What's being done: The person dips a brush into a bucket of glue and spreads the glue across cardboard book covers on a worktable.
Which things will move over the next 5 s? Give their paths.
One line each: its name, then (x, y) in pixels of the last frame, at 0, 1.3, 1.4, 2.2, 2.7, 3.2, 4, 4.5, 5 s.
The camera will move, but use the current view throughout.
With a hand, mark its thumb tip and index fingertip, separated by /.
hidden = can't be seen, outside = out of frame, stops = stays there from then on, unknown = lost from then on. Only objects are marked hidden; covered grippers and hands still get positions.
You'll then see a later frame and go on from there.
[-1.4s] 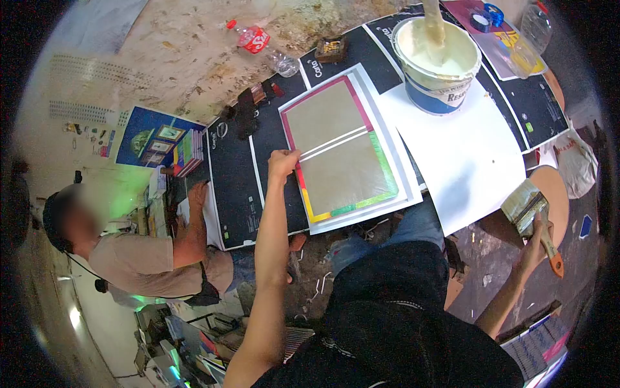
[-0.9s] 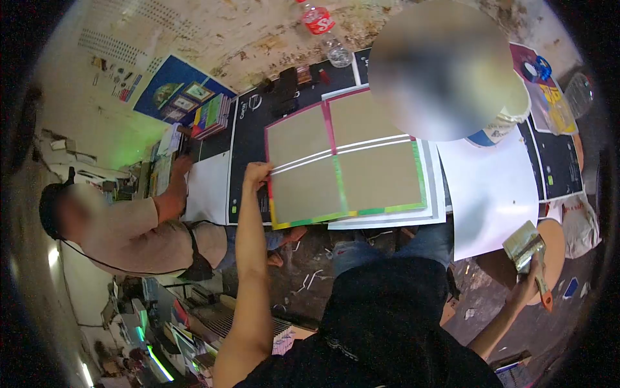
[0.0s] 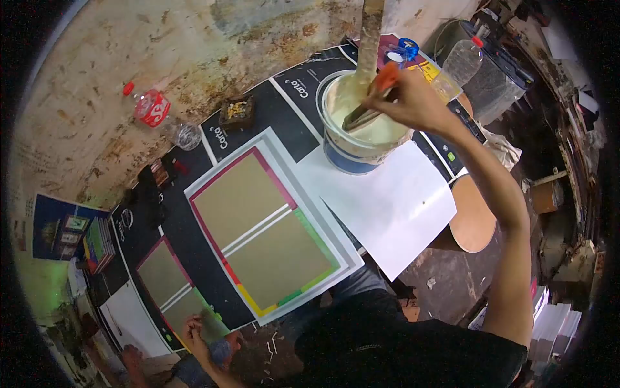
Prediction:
wide glue brush with orange-tipped handle: (371, 102) (396, 80) (395, 76) (221, 173) (287, 206) (309, 240) (296, 244) (337, 258) (353, 236)
left hand: (194, 322)/(197, 323) (258, 371)/(254, 360) (258, 373)/(255, 364) (252, 280)/(254, 273) (233, 295)/(242, 286) (224, 303)/(239, 289) (223, 295)/(237, 284) stops
right hand: (370, 104)/(378, 91) (384, 69)/(389, 69) (382, 55)/(389, 61) (208, 173)/(179, 164) (279, 204)/(283, 198) (297, 250)/(303, 241) (286, 247)/(295, 241) (327, 258)/(335, 254) (344, 234)/(355, 232)

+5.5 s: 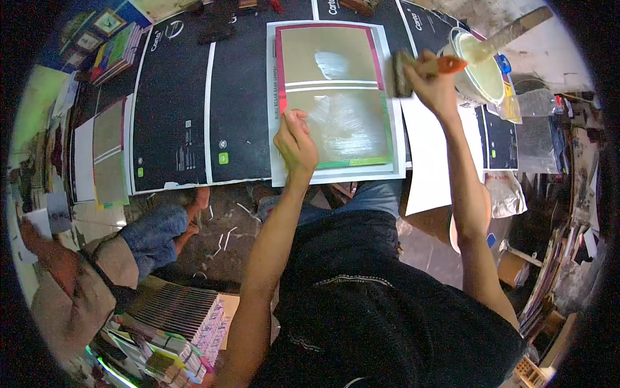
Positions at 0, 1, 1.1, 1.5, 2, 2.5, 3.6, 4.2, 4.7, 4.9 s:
wide glue brush with orange-tipped handle: (421, 71) (398, 80) (429, 79) (348, 43) (351, 11) (401, 14) (371, 1) (310, 32) (299, 2) (304, 19)
right hand: (407, 67)/(415, 67) (389, 78)/(397, 75) (417, 74)/(426, 71) (348, 50)/(347, 39) (344, 13)/(349, 8) (389, 23)/(395, 17) (370, 2)/outside (313, 25)/(307, 20) outside (305, 10)/(298, 6)

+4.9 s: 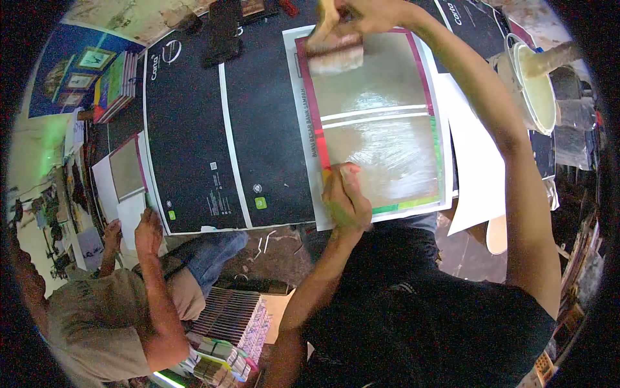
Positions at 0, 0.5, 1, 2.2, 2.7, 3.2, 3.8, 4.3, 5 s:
wide glue brush with orange-tipped handle: (332, 34) (398, 8) (419, 56) (466, 190) (487, 200) (312, 143) (341, 137) (336, 221) (353, 177)
left hand: (347, 171)/(355, 171) (346, 172)/(355, 171) (347, 172)/(356, 173) (348, 173)/(357, 172) (343, 4)/(341, 20) (379, 14)/(350, 40) (377, 20)/(348, 42) (377, 27)/(342, 45) (384, 29)/(340, 42)
right hand: (333, 22)/(321, 15) outside (422, 54)/(424, 42) (465, 190)/(469, 187) (477, 203)/(479, 195) (324, 134)/(303, 115) (354, 153)/(341, 128) (351, 221)/(333, 208) (363, 196)/(347, 174)

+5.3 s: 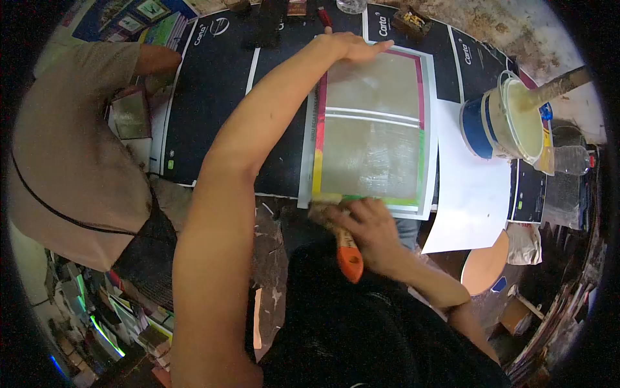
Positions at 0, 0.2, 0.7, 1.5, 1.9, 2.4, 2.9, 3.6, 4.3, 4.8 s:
wide glue brush with orange-tipped handle: (337, 228) (336, 239) (327, 203) (370, 135) (408, 175) (438, 190) (502, 236) (485, 223) (501, 205) (409, 102)
left hand: (392, 49)/(361, 47) (394, 49)/(362, 47) (395, 49)/(364, 45) (395, 53)/(363, 49) (391, 56)/(361, 53) (373, 57)/(356, 49) (355, 117)/(348, 110) (333, 207)/(330, 190) (351, 183)/(332, 155) (358, 181)/(333, 146)
right hand: (345, 231)/(331, 209) (347, 237)/(332, 220) (335, 215)/(323, 198) (377, 146)/(360, 132) (413, 174)/(395, 159) (444, 184)/(427, 174) (489, 236)/(494, 225) (477, 215)/(482, 215) (499, 194)/(501, 192) (399, 101)/(411, 98)

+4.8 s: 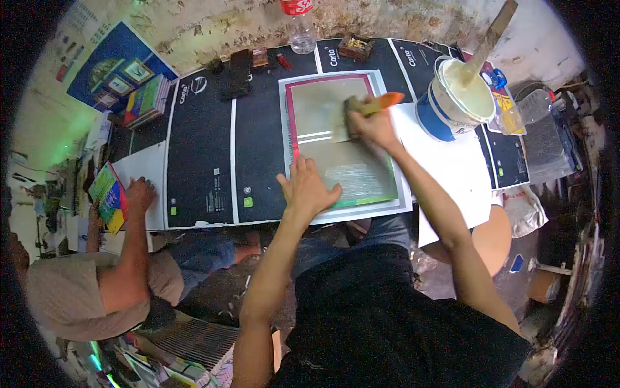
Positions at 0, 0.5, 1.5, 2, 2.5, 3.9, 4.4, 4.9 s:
wide glue brush with orange-tipped handle: (361, 112) (366, 86) (287, 71) (296, 97) (350, 107) (392, 118) (366, 64) (346, 39)
right hand: (353, 113)/(362, 109) (367, 88)/(365, 79) (283, 68)/(286, 65) (297, 104)/(294, 94) (346, 109)/(353, 108) (384, 119)/(389, 123) (367, 72)/(369, 63) (338, 49)/(343, 43)

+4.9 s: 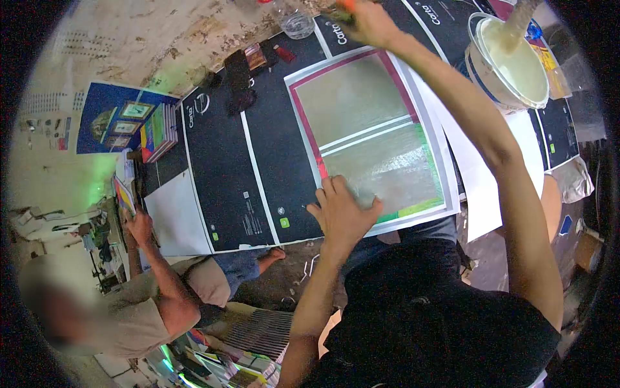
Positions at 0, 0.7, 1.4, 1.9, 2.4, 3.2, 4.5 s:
wide glue brush with orange-tipped handle: (344, 14) (456, 181) (541, 252) (537, 238) (547, 235) (572, 70) (536, 28)
cardboard book cover with colorful edges: (366, 136) (366, 136) (368, 136) (365, 136) (271, 178) (188, 226) (188, 226)
left hand: (376, 202)/(340, 181) (376, 204)/(342, 183) (314, 149)/(317, 152) (315, 144)/(312, 149) (237, 186)/(239, 187) (256, 233)/(254, 225) (311, 265)/(307, 256)
right hand: (338, 30)/(342, 19) (455, 180)/(461, 180) (545, 248)/(544, 248) (539, 235)/(539, 234) (548, 235)/(552, 229) unknown

